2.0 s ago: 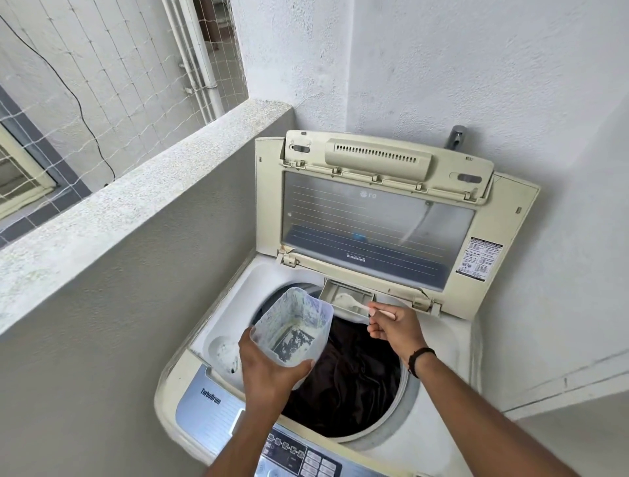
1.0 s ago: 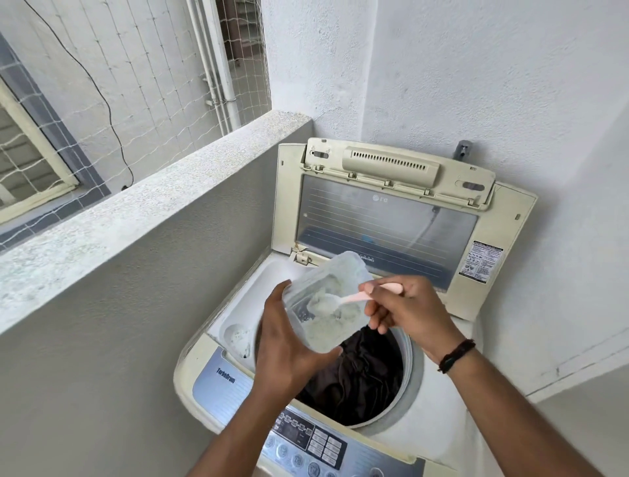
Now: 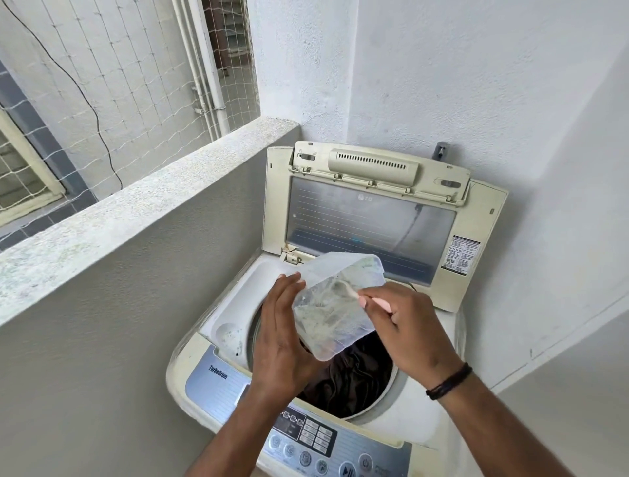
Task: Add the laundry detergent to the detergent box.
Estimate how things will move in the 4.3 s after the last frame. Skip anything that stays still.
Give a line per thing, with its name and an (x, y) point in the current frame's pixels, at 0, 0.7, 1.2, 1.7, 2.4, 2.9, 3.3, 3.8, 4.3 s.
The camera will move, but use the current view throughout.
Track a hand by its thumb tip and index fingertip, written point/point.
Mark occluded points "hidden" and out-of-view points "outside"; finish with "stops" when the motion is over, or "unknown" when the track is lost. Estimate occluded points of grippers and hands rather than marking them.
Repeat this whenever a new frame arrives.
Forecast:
translucent plastic detergent container: (334, 304) (313, 299) (288, 297) (287, 305) (287, 315) (293, 306) (304, 289) (316, 302) (323, 308)
pink plastic spoon: (362, 296) (350, 306) (355, 280) (371, 272) (359, 292) (370, 275) (342, 274) (326, 313) (339, 318)
left hand: (347, 344)/(301, 280) (327, 342)/(274, 285) (305, 333)/(254, 292) (304, 328)/(252, 299) (304, 341)/(254, 311) (309, 332)/(260, 296) (315, 329)/(268, 277) (330, 342)/(283, 280) (333, 344)/(289, 286)
right hand: (363, 299)/(357, 293) (368, 297)/(358, 302) (384, 275)/(371, 277) (389, 266)/(382, 269) (363, 295)/(360, 290) (384, 273)/(378, 275) (368, 266)/(357, 270) (330, 316)/(322, 308) (348, 309)/(341, 316)

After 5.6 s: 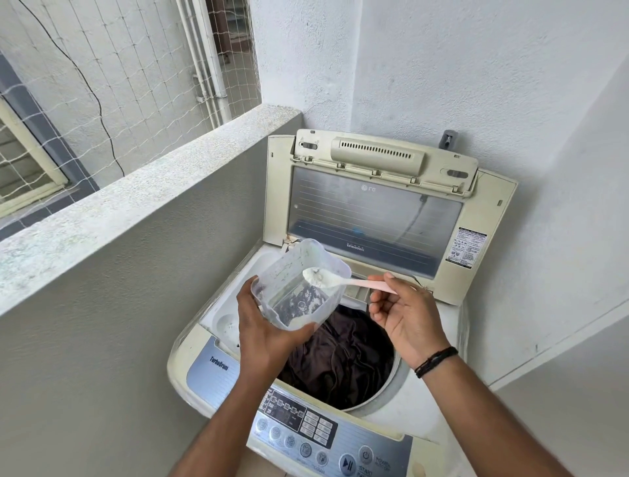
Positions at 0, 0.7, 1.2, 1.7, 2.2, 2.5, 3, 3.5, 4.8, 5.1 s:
translucent plastic detergent container: (300, 286) (280, 284) (277, 294) (286, 305) (295, 299) (284, 293) (198, 307) outside outside outside
pink plastic spoon: (350, 281) (367, 254) (366, 284) (363, 291) (361, 251) (311, 274) (231, 303) outside outside outside
left hand: (318, 328)/(261, 278) (300, 315)/(243, 281) (298, 327)/(242, 294) (305, 336)/(248, 300) (311, 335)/(257, 286) (301, 330)/(250, 274) (217, 353)/(156, 289) outside outside outside
right hand: (383, 276)/(367, 279) (401, 252)/(385, 255) (376, 282)/(372, 283) (366, 296)/(361, 286) (390, 252)/(376, 253) (341, 250)/(328, 263) (260, 271)/(258, 255) (34, 170)/(35, 181) outside (43, 194)/(61, 195)

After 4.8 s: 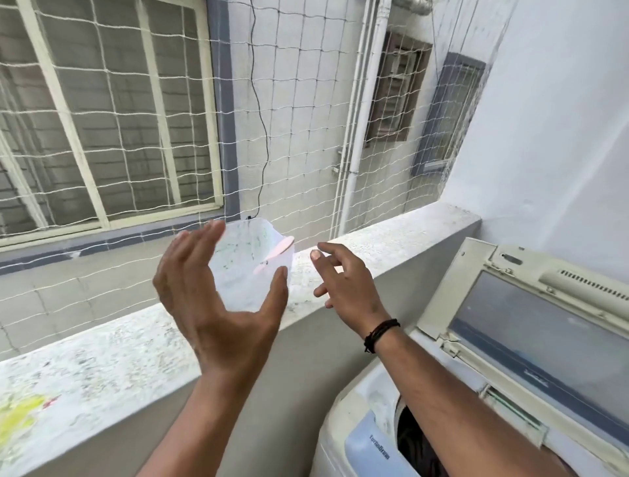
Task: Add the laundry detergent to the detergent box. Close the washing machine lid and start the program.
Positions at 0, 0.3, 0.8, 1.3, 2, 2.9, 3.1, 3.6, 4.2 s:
washing machine detergent drawer: (515, 417) (515, 417) (514, 418) (512, 419) (501, 419) (504, 415) stops
left hand: (274, 264)/(218, 232) (359, 281)/(355, 271) (523, 371)/(524, 378) (504, 415)/(494, 402) (480, 406)/(481, 409) (483, 390)/(484, 401) (486, 389)/(487, 400) stops
right hand: (315, 251)/(316, 244) (366, 256)/(362, 257) (512, 348)/(508, 349) (552, 457)/(554, 456) (540, 458)/(537, 453) (539, 436)/(542, 438) (541, 433)/(542, 437) (542, 429)/(545, 440) (543, 429)/(532, 438)

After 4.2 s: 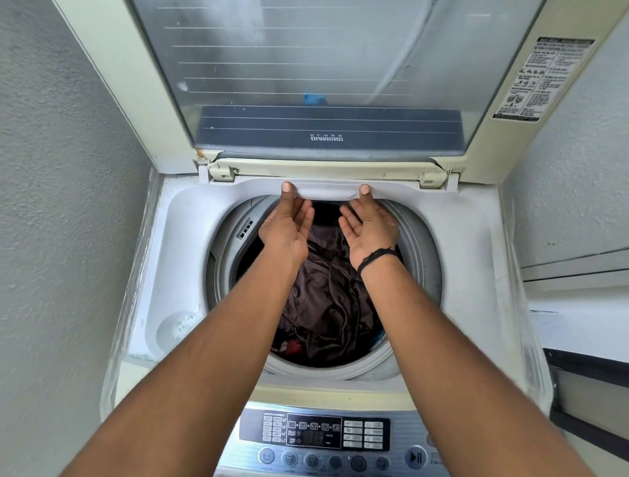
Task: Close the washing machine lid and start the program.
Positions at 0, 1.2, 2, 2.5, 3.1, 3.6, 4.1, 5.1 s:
folding washing machine lid: (332, 69) (325, 31) (317, 61) (310, 227) (314, 274) (315, 273) (318, 271) (320, 272)
left hand: (292, 184)/(300, 193) outside outside (212, 354)/(217, 280) (244, 419)/(235, 393) (270, 399)/(254, 379) (268, 392)/(259, 381) outside
right hand: (359, 188)/(356, 199) outside outside (413, 361)/(411, 340) (365, 412)/(371, 401) (346, 400)/(372, 397) (344, 397)/(356, 374) outside/(454, 464)

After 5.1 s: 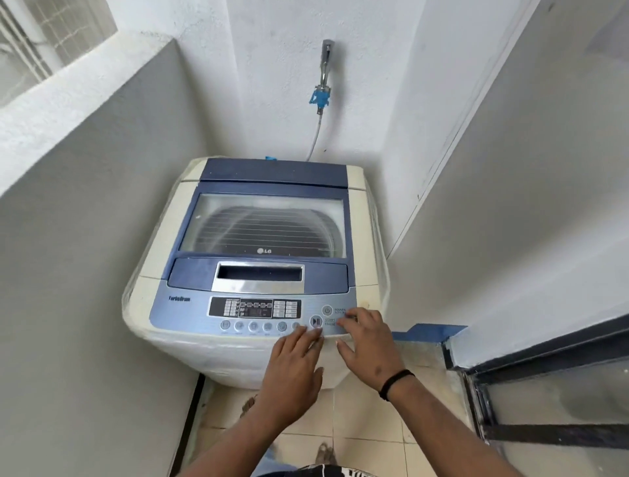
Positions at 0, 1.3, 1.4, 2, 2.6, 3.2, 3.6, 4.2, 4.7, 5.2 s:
left hand: (321, 380)/(321, 345) (212, 371)/(199, 323) (211, 370)/(199, 323) (204, 372)/(201, 322) (199, 375)/(201, 321) (192, 380)/(199, 324) (186, 377)/(199, 326) (186, 378)/(198, 327) (190, 377)/(199, 326) (195, 370)/(202, 326)
right hand: (336, 339)/(336, 318) (335, 339)/(328, 307) (331, 333)/(327, 307) (326, 352)/(329, 307) (321, 362)/(328, 307) (231, 380)/(241, 326) (228, 380)/(234, 323) (223, 380)/(235, 323) (222, 383)/(235, 324) (279, 369)/(298, 320)

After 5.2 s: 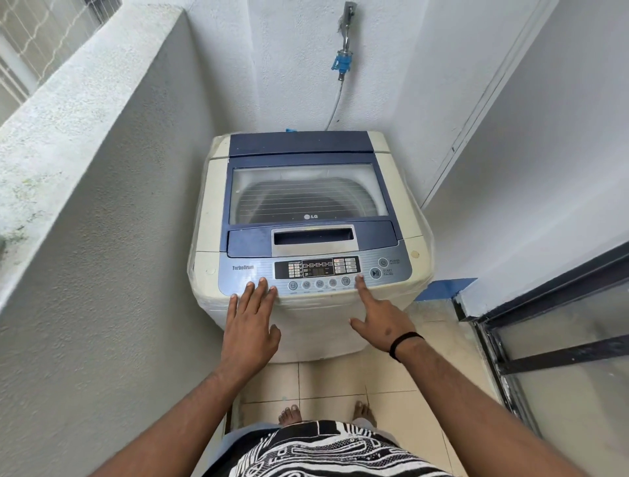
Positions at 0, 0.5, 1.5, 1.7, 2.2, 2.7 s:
right hand: (351, 317)/(361, 272) (368, 313)/(378, 267) (356, 324)/(373, 277) (356, 331)/(374, 282) (355, 329)/(373, 282) (359, 326)/(371, 282)

